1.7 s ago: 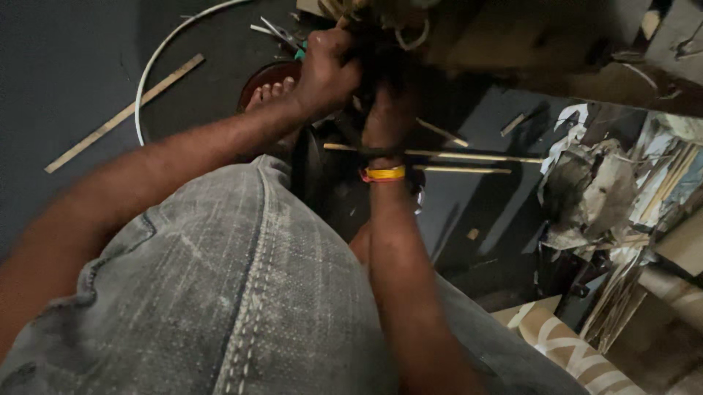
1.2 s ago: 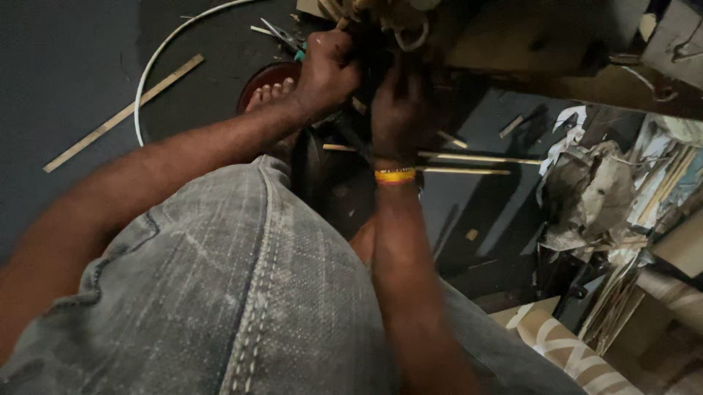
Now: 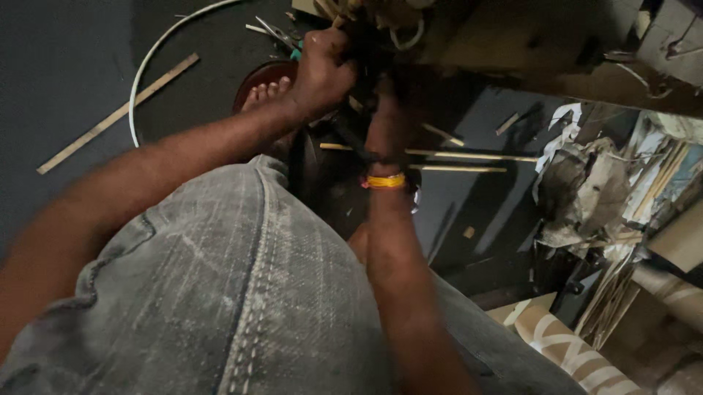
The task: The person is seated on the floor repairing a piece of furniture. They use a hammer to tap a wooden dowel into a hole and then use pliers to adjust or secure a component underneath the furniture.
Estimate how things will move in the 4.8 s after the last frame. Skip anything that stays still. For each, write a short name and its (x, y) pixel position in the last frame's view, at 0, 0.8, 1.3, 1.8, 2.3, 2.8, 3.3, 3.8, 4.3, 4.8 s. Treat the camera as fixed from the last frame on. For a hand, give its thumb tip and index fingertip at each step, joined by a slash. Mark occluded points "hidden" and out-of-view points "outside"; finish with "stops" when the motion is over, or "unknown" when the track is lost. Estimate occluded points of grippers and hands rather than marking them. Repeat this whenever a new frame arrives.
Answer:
right hand: (387, 77)/(388, 63) (389, 82)/(386, 77) (391, 67)/(403, 58) (395, 69)/(403, 59) (377, 67)/(395, 42) (378, 74)/(369, 60) (394, 74)/(409, 60) (388, 66)/(403, 57) (378, 67)/(390, 40) (390, 65)/(376, 53)

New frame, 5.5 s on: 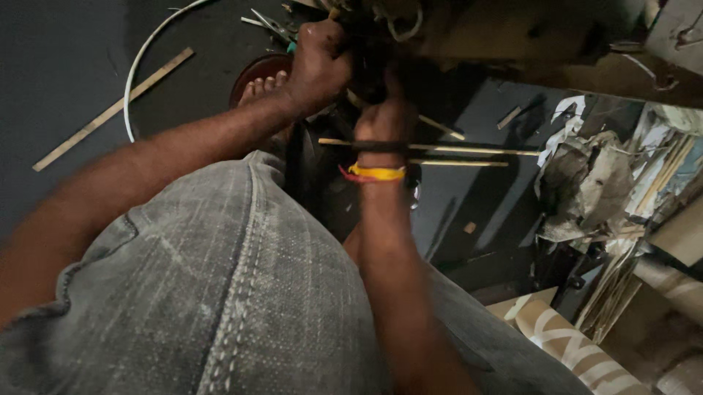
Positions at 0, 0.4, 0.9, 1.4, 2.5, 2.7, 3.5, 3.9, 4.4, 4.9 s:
left hand: (354, 44)/(348, 52) (354, 44)/(345, 51) (351, 46)/(338, 48) (354, 47)/(348, 52) (361, 43)/(363, 41) (372, 44)/(365, 43) (371, 45)/(370, 52) (370, 44)/(366, 46) (373, 43)/(370, 42) (375, 48)/(361, 55)
right hand: (393, 63)/(383, 55) (402, 54)/(411, 41) (394, 60)/(403, 46) (387, 64)/(393, 35) (387, 58)/(392, 49) (389, 61)/(401, 52) (388, 62)/(398, 46) (388, 58)/(398, 34) (390, 55)/(371, 46) (396, 57)/(392, 50)

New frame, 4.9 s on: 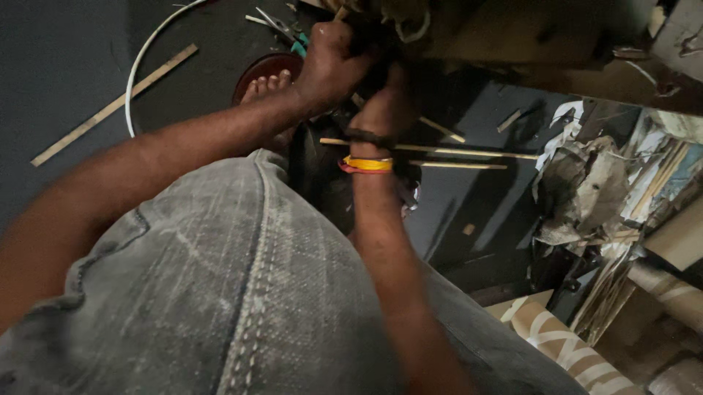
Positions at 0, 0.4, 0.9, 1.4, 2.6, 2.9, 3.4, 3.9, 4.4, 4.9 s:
green-handled pliers: (294, 41) (294, 41) (294, 41) (294, 41) (294, 41) (294, 41) (294, 41) (362, 115) (365, 105) (369, 87)
left hand: (379, 47)/(365, 55) (377, 47)/(367, 51) (376, 51)/(360, 57) (376, 46)/(363, 57) (374, 46)/(351, 50) (377, 45)/(375, 44) (359, 53)/(367, 41) (364, 43)/(359, 49) (363, 43)/(365, 47) (369, 46)/(355, 46)
right hand: (400, 57)/(395, 50) (401, 59)/(410, 42) (403, 62)/(417, 45) (399, 61)/(406, 44) (397, 42)/(384, 35) (398, 46)/(402, 28) (310, 73)/(331, 42) (341, 131)/(353, 107) (334, 107)/(358, 96) (325, 67)/(353, 52)

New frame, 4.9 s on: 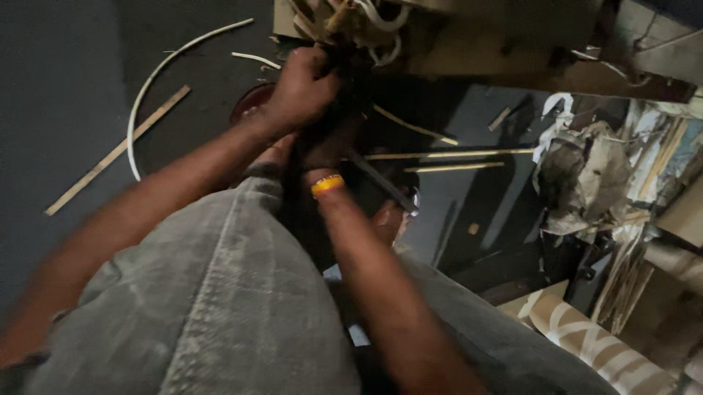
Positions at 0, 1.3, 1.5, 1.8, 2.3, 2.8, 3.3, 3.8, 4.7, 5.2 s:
green-handled pliers: (349, 108) (341, 117) (352, 129) (357, 101) (349, 108) (348, 108) (344, 111) (340, 113) (359, 104) (350, 117)
right hand: (309, 91)/(334, 74) (318, 128)/(338, 111) (336, 132)/(363, 119) (372, 83)/(385, 62) (376, 88)/(381, 61) (374, 95)/(381, 53) (373, 80)/(379, 52) (371, 79)/(387, 45) (336, 108)/(362, 96) (352, 136)/(353, 127)

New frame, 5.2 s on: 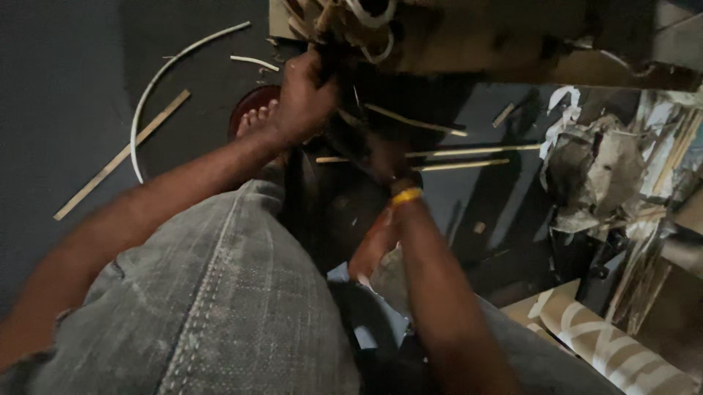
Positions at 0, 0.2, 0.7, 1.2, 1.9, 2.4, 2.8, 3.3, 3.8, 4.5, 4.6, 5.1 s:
green-handled pliers: (351, 115) (368, 128) (367, 121) (367, 119) (369, 118) (362, 133) (356, 114) (351, 111) (349, 109) (347, 114) (345, 116) (353, 120)
left hand: (345, 69)/(347, 65) (337, 69)/(339, 64) (338, 73)/(341, 64) (337, 76)/(335, 80) (338, 78)/(344, 70) (326, 77)/(323, 70) (325, 79)/(320, 80) (320, 83)/(323, 79) (321, 82)/(316, 88) (323, 80)/(320, 75) (322, 80)/(317, 67) (329, 95)/(323, 77)
right hand: (355, 135)/(356, 126) (352, 141)/(346, 141) (350, 132)/(346, 130) (351, 123)/(351, 135) (350, 118)/(349, 130) (353, 147)/(347, 149) (340, 125)/(334, 123) (345, 120)/(348, 108) (341, 120)/(344, 118) (337, 128)/(337, 116) (338, 135)/(334, 123) (340, 132)/(332, 123)

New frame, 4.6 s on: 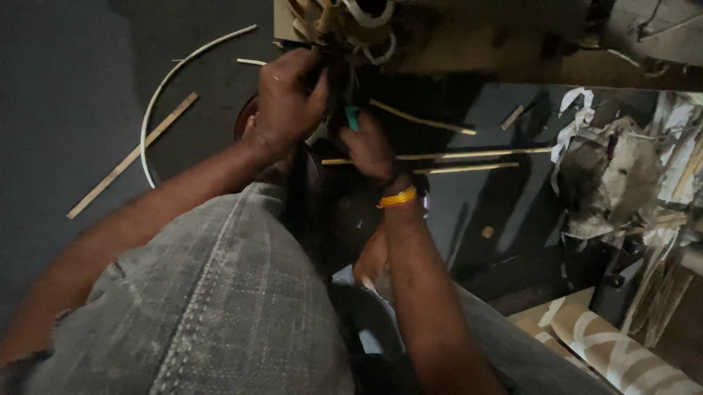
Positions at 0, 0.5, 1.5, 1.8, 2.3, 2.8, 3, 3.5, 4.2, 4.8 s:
green-handled pliers: (353, 112) (360, 115) (358, 116) (360, 117) (358, 120) (400, 113) (400, 114) (397, 115) (394, 115) (380, 122)
left hand: (328, 70)/(323, 56) (335, 87)/(329, 67) (329, 93)/(325, 69) (336, 81)/(332, 77) (340, 82)/(339, 76) (345, 83)/(345, 78) (352, 79)/(350, 74) (352, 83)/(348, 73) (353, 89)/(350, 77) (339, 91)/(341, 85)
right hand: (344, 131)/(340, 119) (346, 127)/(338, 118) (348, 121)/(343, 126) (349, 118)/(343, 130) (365, 130)/(338, 118) (389, 134)/(397, 128) (389, 131)/(405, 116) (385, 127)/(402, 118) (383, 128)/(398, 123) (375, 132)/(371, 131)

